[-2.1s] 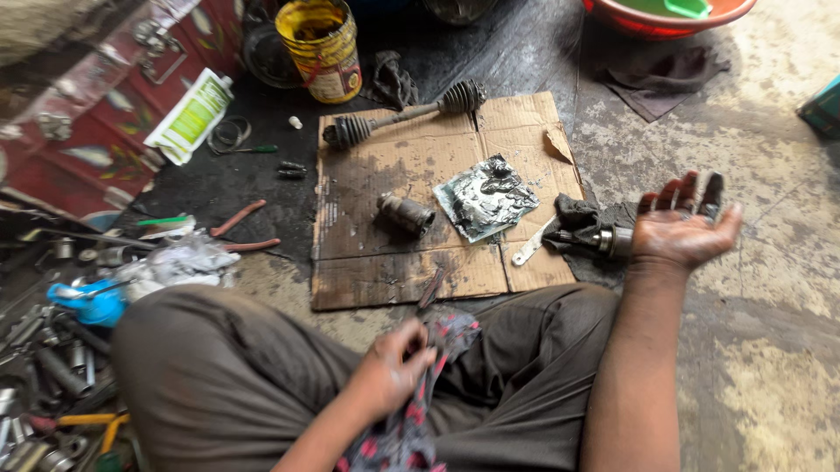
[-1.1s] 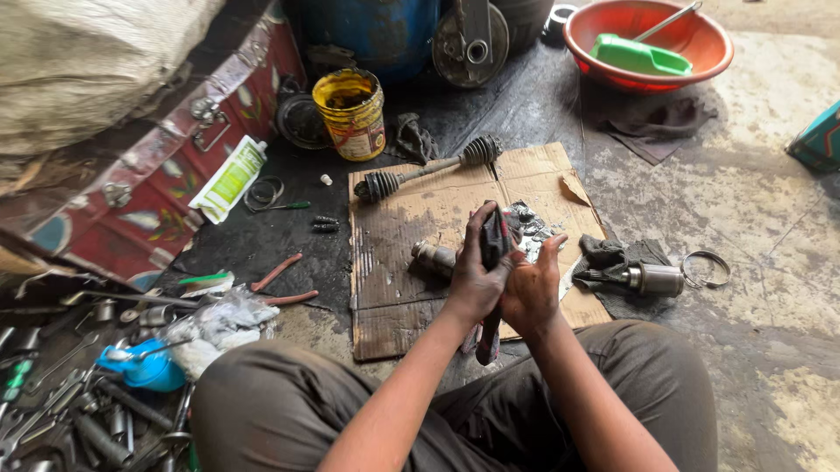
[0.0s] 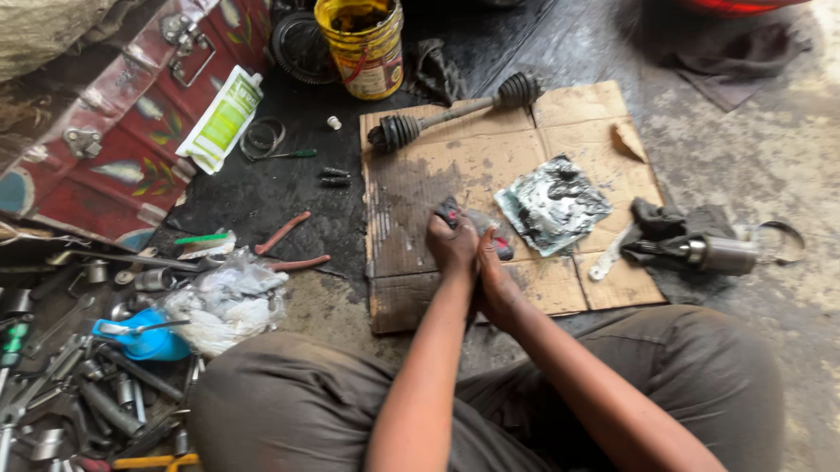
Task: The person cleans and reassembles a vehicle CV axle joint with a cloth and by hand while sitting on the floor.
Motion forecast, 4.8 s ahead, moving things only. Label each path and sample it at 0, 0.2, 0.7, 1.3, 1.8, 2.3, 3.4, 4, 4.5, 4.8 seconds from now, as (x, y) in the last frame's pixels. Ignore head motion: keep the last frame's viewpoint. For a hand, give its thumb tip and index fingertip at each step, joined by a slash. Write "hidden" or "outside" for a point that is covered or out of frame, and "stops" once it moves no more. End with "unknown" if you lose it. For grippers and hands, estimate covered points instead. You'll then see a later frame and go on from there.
grey cloth with red pattern: (475, 233) (468, 228) (467, 256) (574, 232) (499, 181) (510, 203) (548, 222) (515, 187) (527, 236) (524, 213)
left hand: (460, 216)/(458, 212) (458, 221)/(463, 215) (432, 203)/(435, 207) (573, 230)/(595, 198) (512, 191)/(513, 153) (455, 186)/(490, 186) (565, 224)/(564, 199) (487, 189)/(515, 182) (522, 194)/(519, 209) (522, 191)/(517, 222)
right hand: (494, 233)/(452, 248) (481, 233)/(450, 257) (506, 273)/(455, 257) (622, 209)/(568, 189) (572, 221)/(490, 211) (604, 203)/(513, 187) (510, 250)/(509, 215) (584, 205)/(537, 183) (504, 263)/(505, 248) (506, 229)/(532, 187)

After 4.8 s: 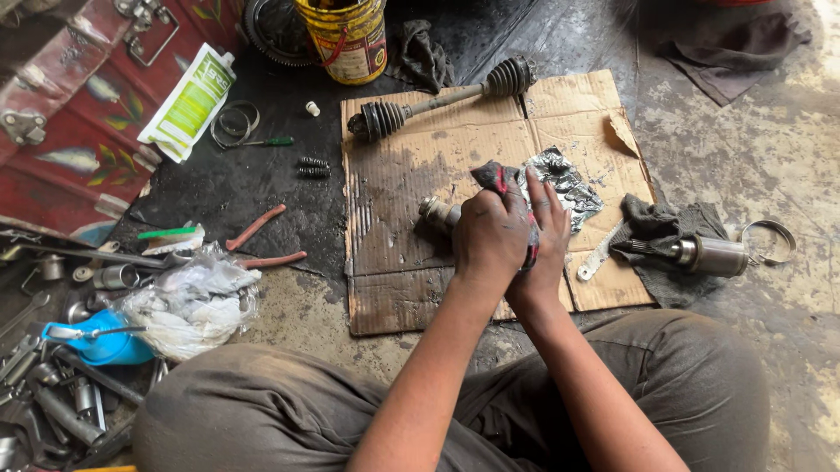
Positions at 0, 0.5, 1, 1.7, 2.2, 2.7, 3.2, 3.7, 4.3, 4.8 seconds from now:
grey cloth with red pattern: (514, 210) (721, 196) (771, 372) stops
greasy opened foil pouch: (563, 189) (563, 189) (563, 189) (537, 202) (551, 171) (576, 158) stops
metal CV joint cup housing: (441, 214) (441, 214) (441, 214) (441, 214) (441, 214) (441, 214) (442, 224) (498, 260) (472, 241) (465, 233)
left hand: (514, 182)/(507, 215) (620, 282)/(684, 259) (457, 186)/(465, 158) (445, 169)/(446, 155) (433, 178)/(435, 167) (435, 221)/(460, 177) (436, 251)/(441, 200) (483, 278)/(487, 217) (444, 269)/(474, 224) (454, 264)/(473, 215)
right hand: (495, 224)/(526, 178) (716, 226)/(700, 215) (726, 266)/(725, 245) (491, 188)/(485, 187) (560, 111)/(556, 112) (577, 162)/(570, 153) (500, 211)/(492, 199) (545, 247)/(524, 234) (524, 245)/(485, 247) (506, 246)/(477, 242)

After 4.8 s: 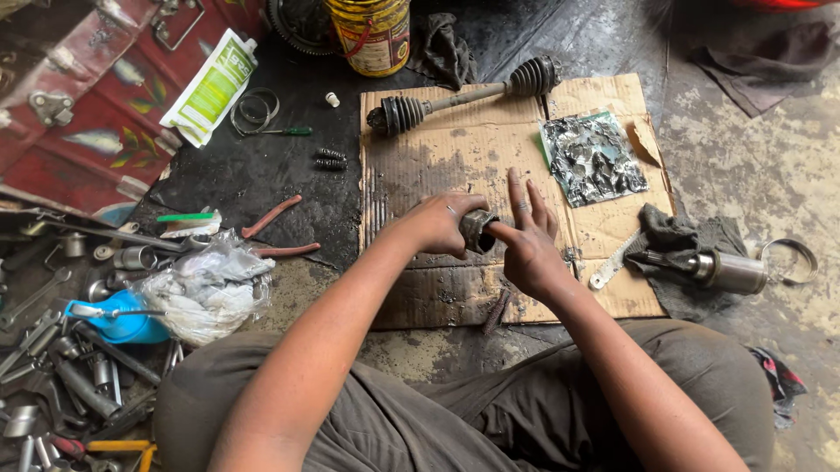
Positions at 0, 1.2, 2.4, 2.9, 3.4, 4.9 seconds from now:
metal CV joint cup housing: (476, 231) (486, 205) (471, 233) (478, 219) (505, 215) (482, 218)
left hand: (466, 259)/(488, 212) (488, 227)/(479, 173) (457, 258)/(469, 209) (464, 240)/(480, 200) (480, 212)/(511, 186) (493, 254)/(475, 197)
right hand: (519, 244)/(490, 239) (511, 251)/(490, 213) (515, 222)/(514, 214) (516, 248)/(488, 225) (515, 255)/(494, 224) (536, 200)/(521, 203)

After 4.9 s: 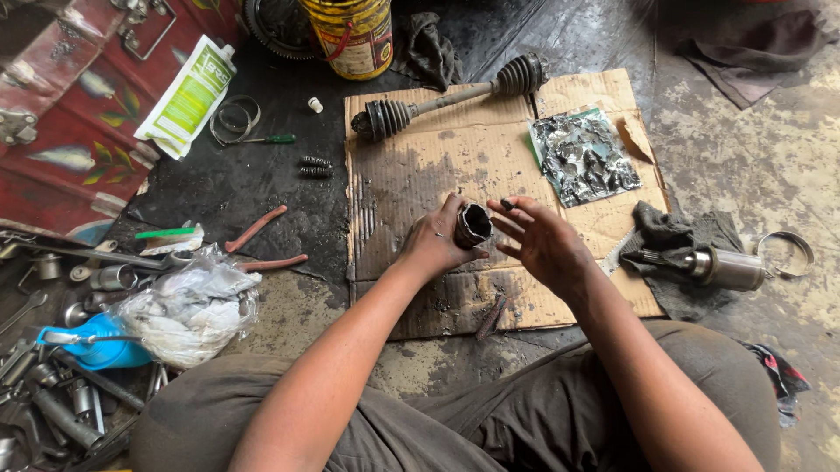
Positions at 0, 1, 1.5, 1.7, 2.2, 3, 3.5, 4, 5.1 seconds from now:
metal CV joint cup housing: (472, 226) (457, 239) (462, 244) (463, 243) (462, 240) (462, 245) (471, 239) (468, 231) (473, 238)
left hand: (486, 261)/(465, 203) (449, 271)/(473, 231) (451, 272)/(478, 231) (450, 272)/(480, 231) (451, 274)/(481, 227) (446, 272)/(478, 230) (471, 267)/(469, 218) (465, 261)/(460, 213) (466, 260)/(475, 214)
right hand: (527, 205)/(512, 208) (522, 206)/(496, 216) (506, 257)/(472, 250) (504, 262)/(474, 251) (507, 262)/(477, 245) (505, 267)/(475, 249) (500, 271)/(468, 246) (513, 266)/(488, 243) (509, 255)/(488, 236)

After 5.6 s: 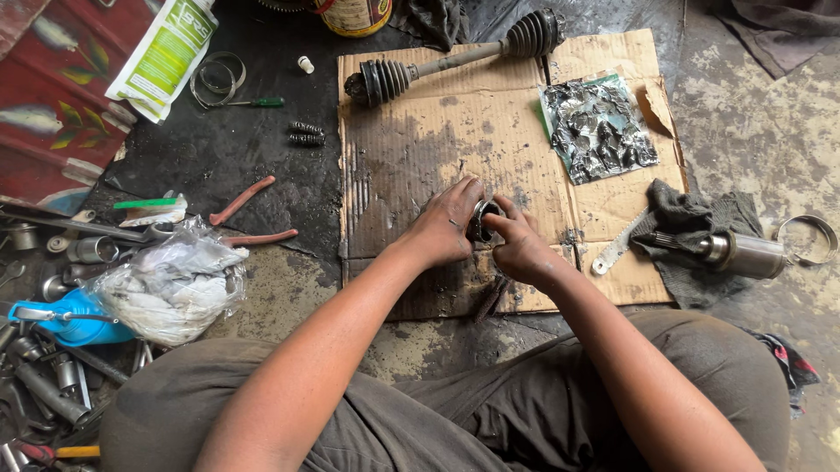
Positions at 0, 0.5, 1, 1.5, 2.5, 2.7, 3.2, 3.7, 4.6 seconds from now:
metal CV joint cup housing: (483, 222) (483, 216) (478, 212) (487, 227) (478, 214) (479, 214) (465, 196) (465, 213) (465, 209)
left hand: (468, 243)/(478, 182) (470, 240)/(476, 194) (468, 240)/(469, 187) (467, 245)/(485, 197) (471, 214)/(497, 178) (472, 216)/(490, 171) (473, 222)/(462, 165) (470, 241)/(462, 192) (473, 229)/(460, 179)
right hand: (508, 254)/(477, 225) (524, 242)/(502, 221) (521, 243)/(499, 218) (511, 258)/(480, 233) (501, 259)/(470, 223) (501, 258)/(482, 230) (523, 221)/(524, 198) (533, 197)/(523, 191) (579, 152)/(597, 132)

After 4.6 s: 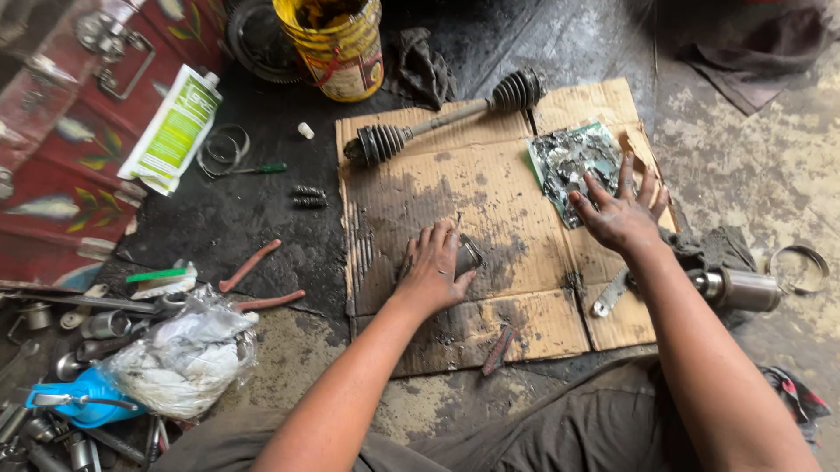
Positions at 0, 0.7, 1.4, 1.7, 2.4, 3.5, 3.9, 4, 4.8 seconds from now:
left hand: (471, 276)/(455, 227) (472, 274)/(455, 229) (473, 283)/(466, 232) (473, 274)/(466, 217) (470, 275)/(464, 219) (472, 264)/(445, 208) (460, 280)/(441, 235) (461, 280)/(443, 237) (459, 297)/(465, 228)
right hand: (570, 195)/(586, 172) (608, 153)/(601, 171) (794, 210)/(671, 170) (773, 186)/(800, 173) (690, 261)/(680, 252) (720, 207)/(590, 175) (629, 199)/(557, 186) (633, 196)/(563, 187) (537, 242)/(530, 223)

